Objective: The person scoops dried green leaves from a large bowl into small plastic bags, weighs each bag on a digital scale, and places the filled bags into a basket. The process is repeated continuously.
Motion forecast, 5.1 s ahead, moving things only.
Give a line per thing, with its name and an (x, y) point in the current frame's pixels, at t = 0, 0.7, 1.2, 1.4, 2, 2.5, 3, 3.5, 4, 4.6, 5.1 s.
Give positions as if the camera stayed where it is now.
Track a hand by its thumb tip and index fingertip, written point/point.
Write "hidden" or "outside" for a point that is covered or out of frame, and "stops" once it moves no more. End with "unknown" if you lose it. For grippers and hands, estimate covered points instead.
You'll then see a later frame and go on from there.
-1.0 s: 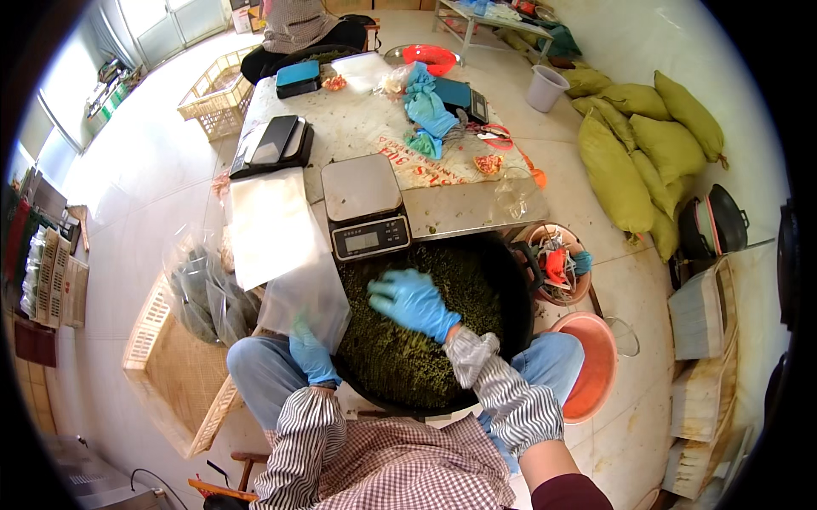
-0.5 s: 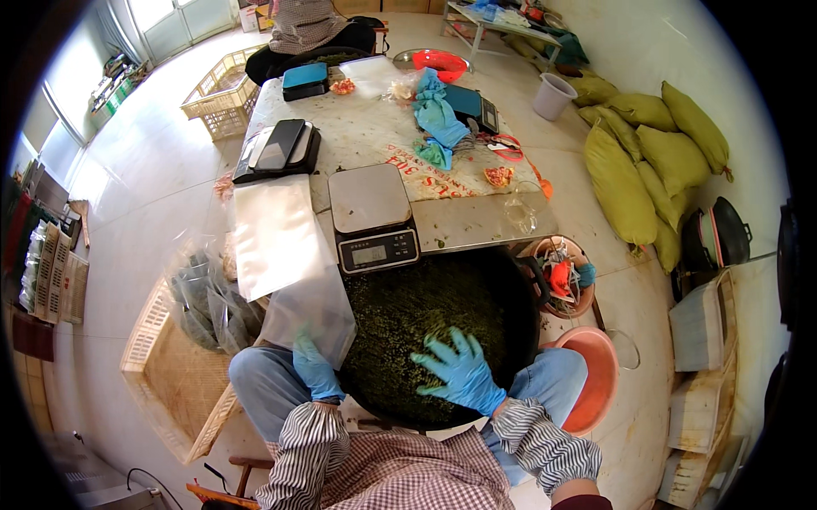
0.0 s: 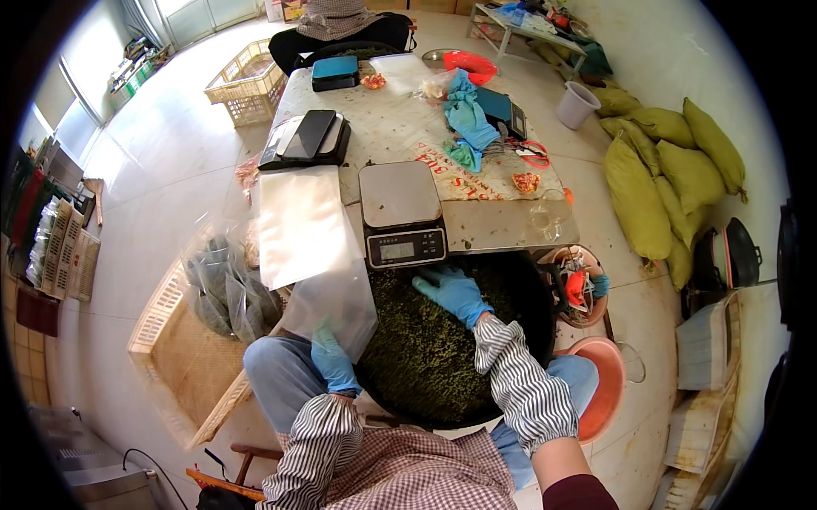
right hand: (420, 287)/(426, 269) (424, 332)/(414, 326) (413, 333)/(401, 327) (442, 319)/(432, 315) (544, 327)/(536, 322) (542, 312)/(543, 300) (506, 326)/(510, 320) (503, 353)/(505, 340) (479, 346)/(486, 340) (480, 348)/(484, 339) (511, 340)/(500, 333)

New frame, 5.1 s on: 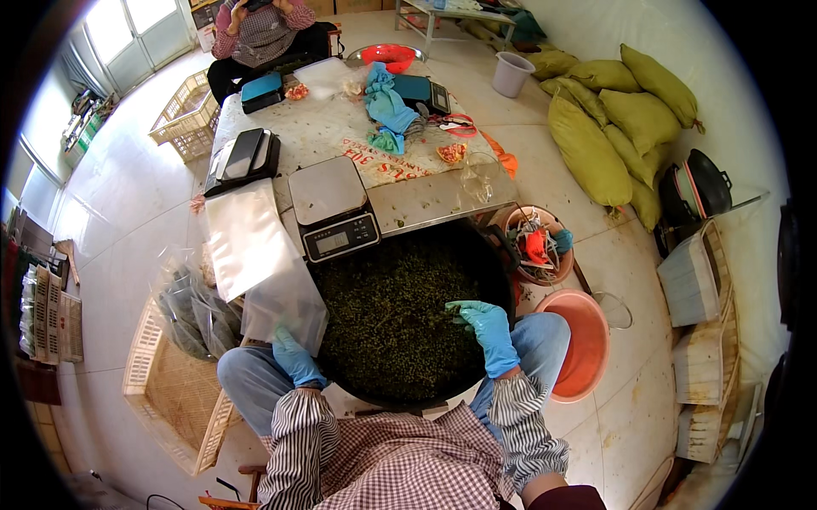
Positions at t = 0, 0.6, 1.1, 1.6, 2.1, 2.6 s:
right hand: (466, 307)/(454, 303) (541, 272)/(540, 266) (394, 302)/(413, 280) (419, 352)/(412, 340) (427, 287)/(419, 274) (361, 295)/(369, 283)

